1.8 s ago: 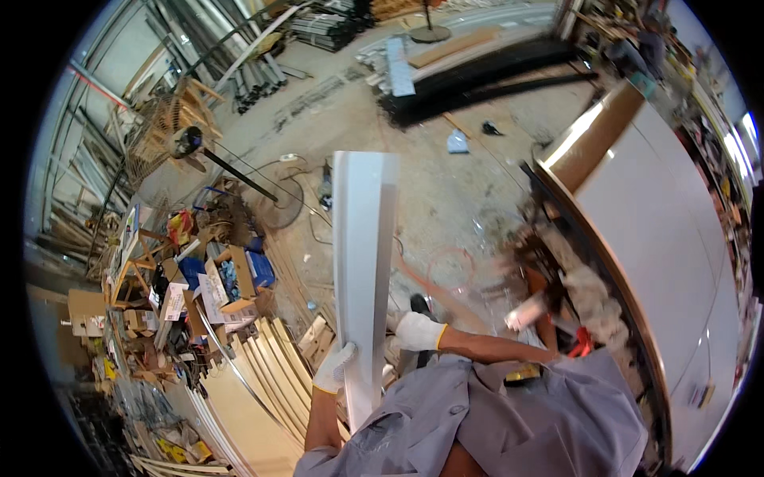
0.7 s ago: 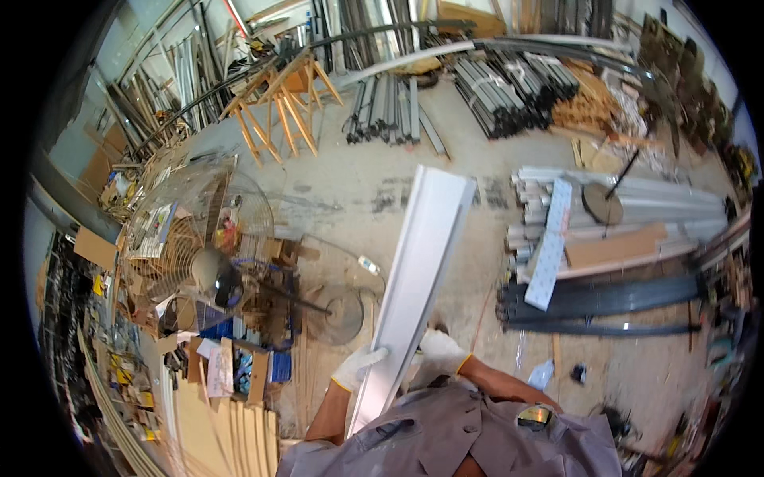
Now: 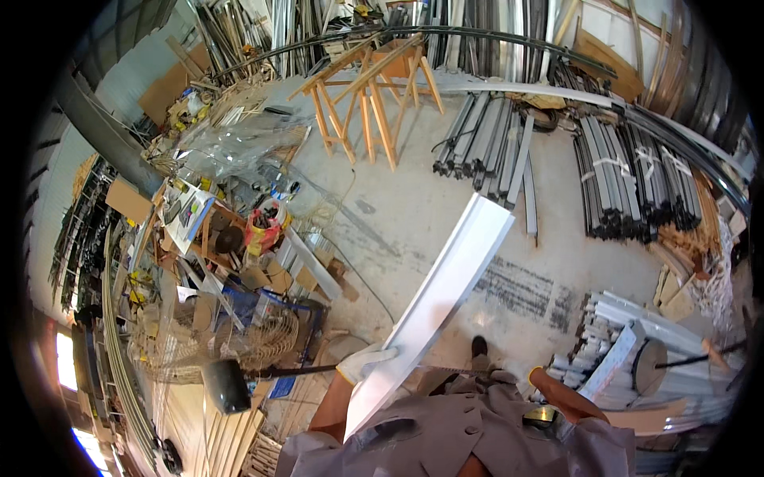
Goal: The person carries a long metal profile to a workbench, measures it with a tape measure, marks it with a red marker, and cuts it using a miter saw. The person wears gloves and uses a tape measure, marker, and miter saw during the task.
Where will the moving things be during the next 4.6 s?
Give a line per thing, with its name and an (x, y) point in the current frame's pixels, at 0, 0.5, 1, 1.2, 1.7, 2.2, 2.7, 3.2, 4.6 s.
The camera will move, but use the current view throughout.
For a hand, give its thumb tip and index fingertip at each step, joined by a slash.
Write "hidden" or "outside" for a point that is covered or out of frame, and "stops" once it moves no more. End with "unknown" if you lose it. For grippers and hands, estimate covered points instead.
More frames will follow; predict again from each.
long silver metal profile: (434, 304) (344, 182) (295, 146) (281, 135) (230, 109) (223, 89) (234, 80) (248, 68) (285, 36)
blue and yellow tape measure: hidden (465, 232) (325, 124) (300, 117) (268, 123) (261, 107) (262, 97) (271, 89) (300, 45)
left hand: (393, 351)/(404, 349) (340, 217)/(344, 222) (301, 157)/(297, 170) (290, 142)/(284, 154) (244, 108)/(241, 117) (231, 89)/(231, 96) (237, 79)/(241, 84) (251, 68)/(254, 71) (286, 35)/(288, 38)
right hand: (490, 376)/(486, 371) (457, 230)/(459, 236) (314, 119)/(317, 129) (290, 114)/(292, 119) (262, 119)/(263, 126) (254, 103)/(257, 110) (257, 92)/(259, 99) (267, 86)/(269, 92) (298, 42)/(302, 44)

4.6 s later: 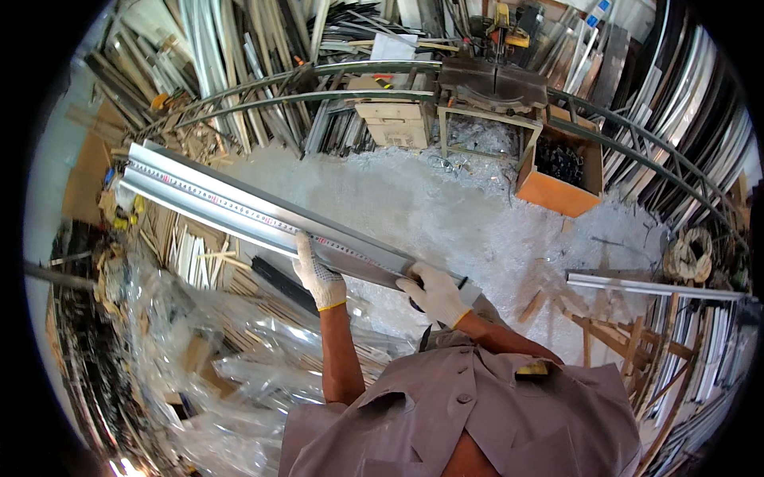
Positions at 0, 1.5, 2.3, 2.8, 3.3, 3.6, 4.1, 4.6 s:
long silver metal profile: (286, 227) (343, 85) (358, 85) (364, 86) (377, 87) (380, 90) (381, 91) (387, 94)
blue and yellow tape measure: (418, 298) (304, 104) (306, 88) (309, 86) (319, 82) stops
red marker pencil: hidden (386, 78) (389, 79) (392, 80) (407, 72) (415, 70) (419, 69) (403, 66)
left hand: (300, 235)/(304, 226) (336, 84)/(338, 94) (343, 83)/(343, 93) (343, 83)/(344, 91) (352, 82)/(356, 90) (354, 84)/(359, 91) stops
right hand: (402, 282)/(413, 274) (389, 83)/(391, 80) (386, 89)/(392, 90) (392, 87)/(398, 90) (408, 81)/(411, 84) (413, 78)/(418, 81) (426, 74)/(427, 79) (401, 75)/(408, 70)

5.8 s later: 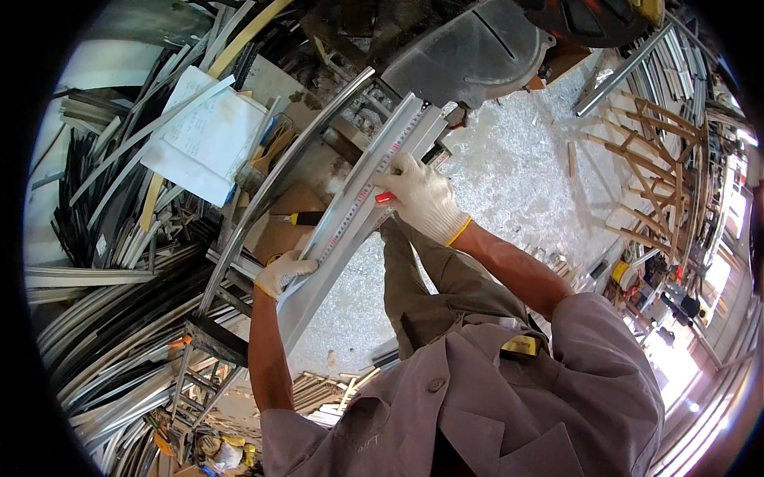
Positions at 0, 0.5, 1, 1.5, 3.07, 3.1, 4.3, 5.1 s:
long silver metal profile: (349, 221) (345, 218) (350, 214) (353, 216) (357, 208) (357, 208) (356, 216) (371, 220)
blue and yellow tape measure: (349, 219) (352, 235) (281, 281) (282, 281) (369, 203) (369, 203) (367, 208) (302, 275)
red marker pencil: (384, 197) (398, 194) (419, 165) (428, 169) (468, 102) (469, 102) (463, 100) (480, 127)
left hand: (313, 265)/(315, 261) (332, 271)/(310, 246) (340, 269)/(306, 242) (343, 265)/(307, 241) (336, 253)/(324, 230) (337, 253)/(325, 229) (340, 246)/(318, 220) (359, 263)/(323, 237)
right hand: (388, 202)/(378, 183) (387, 201)/(391, 179) (395, 174)/(414, 167) (401, 174)/(412, 171) (445, 97)/(446, 100) (446, 97)/(447, 101) (447, 97)/(455, 106) (468, 118)/(457, 117)

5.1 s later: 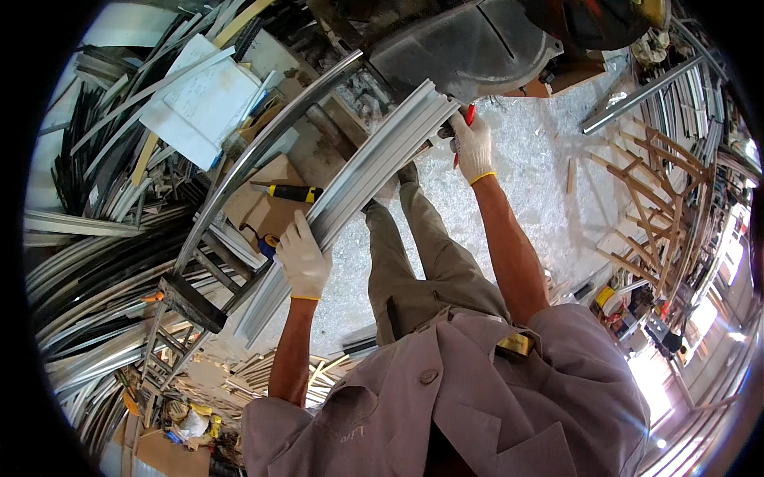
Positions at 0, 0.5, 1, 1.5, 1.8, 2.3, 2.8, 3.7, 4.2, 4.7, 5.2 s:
long silver metal profile: (343, 200) (348, 203) (348, 202) (356, 205) (343, 214) (340, 199) (348, 181) (329, 164) (329, 164) (345, 148) (343, 149)
blue and yellow tape measure: (269, 246) (274, 253) (275, 255) (276, 257) (269, 256) (257, 241) (233, 230) (318, 206) (380, 165) (401, 142) (396, 137)
red marker pencil: (467, 122) (469, 127) (476, 145) (482, 138) (492, 150) (466, 206) (432, 263) (439, 191) (516, 142) (508, 96) (507, 95)
left hand: (329, 243)/(296, 211) (332, 250)/(301, 218) (330, 249)/(301, 219) (346, 247)/(304, 222) (339, 247)/(308, 215) (333, 239)/(306, 198) (342, 212)/(320, 179) (285, 214)/(280, 214) (203, 272)/(194, 268) (271, 245)/(272, 257) (268, 260)/(265, 251)
right hand: (455, 111)/(446, 109) (457, 123)/(450, 118) (466, 128)/(459, 123) (472, 121)/(466, 126) (484, 131)/(473, 133) (465, 177)/(454, 176) (398, 268)/(404, 247) (423, 164)/(410, 163) (517, 110)/(505, 112) (500, 76)/(494, 74) (494, 77)/(489, 78)

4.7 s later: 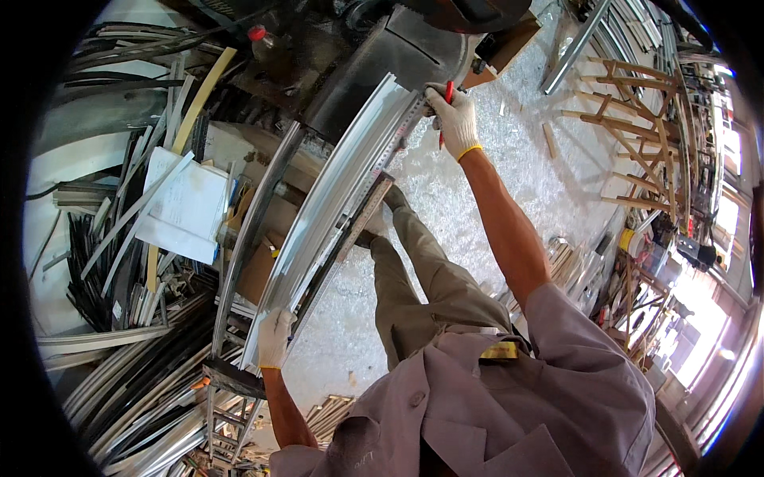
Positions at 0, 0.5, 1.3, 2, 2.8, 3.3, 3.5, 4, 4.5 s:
long silver metal profile: (322, 205) (322, 205) (324, 208) (324, 213) (321, 216) (320, 225) (314, 228) (326, 191) (326, 191)
blue and yellow tape measure: (364, 188) (359, 184) (260, 334) (264, 327) (262, 327) (246, 346) (254, 344) (261, 336) (262, 320)
left hand: (287, 312)/(291, 321) (289, 324)/(285, 317) (282, 329)/(273, 301) (289, 320)/(282, 290) (290, 318)/(280, 293) (274, 334)/(265, 314) (286, 332)/(274, 309) (332, 250)/(329, 224) (353, 209)/(351, 189)

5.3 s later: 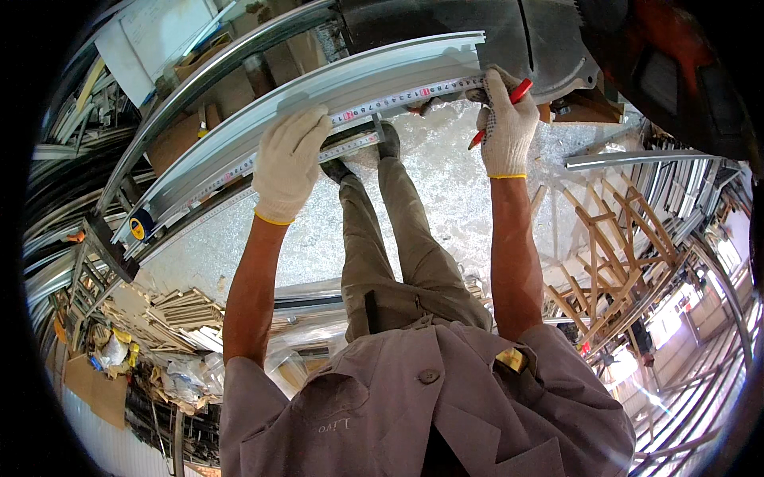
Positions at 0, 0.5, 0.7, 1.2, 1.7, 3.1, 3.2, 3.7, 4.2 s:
red marker pencil: (507, 105) (530, 117) (479, 83) (471, 74) (463, 70) (464, 74) (462, 75) (463, 66) (458, 67)
right hand: (493, 75)/(488, 71) (563, 86)/(520, 68) (502, 61)/(453, 63) (431, 76)/(418, 68) (415, 80)/(413, 74) (412, 84)/(414, 77) stops

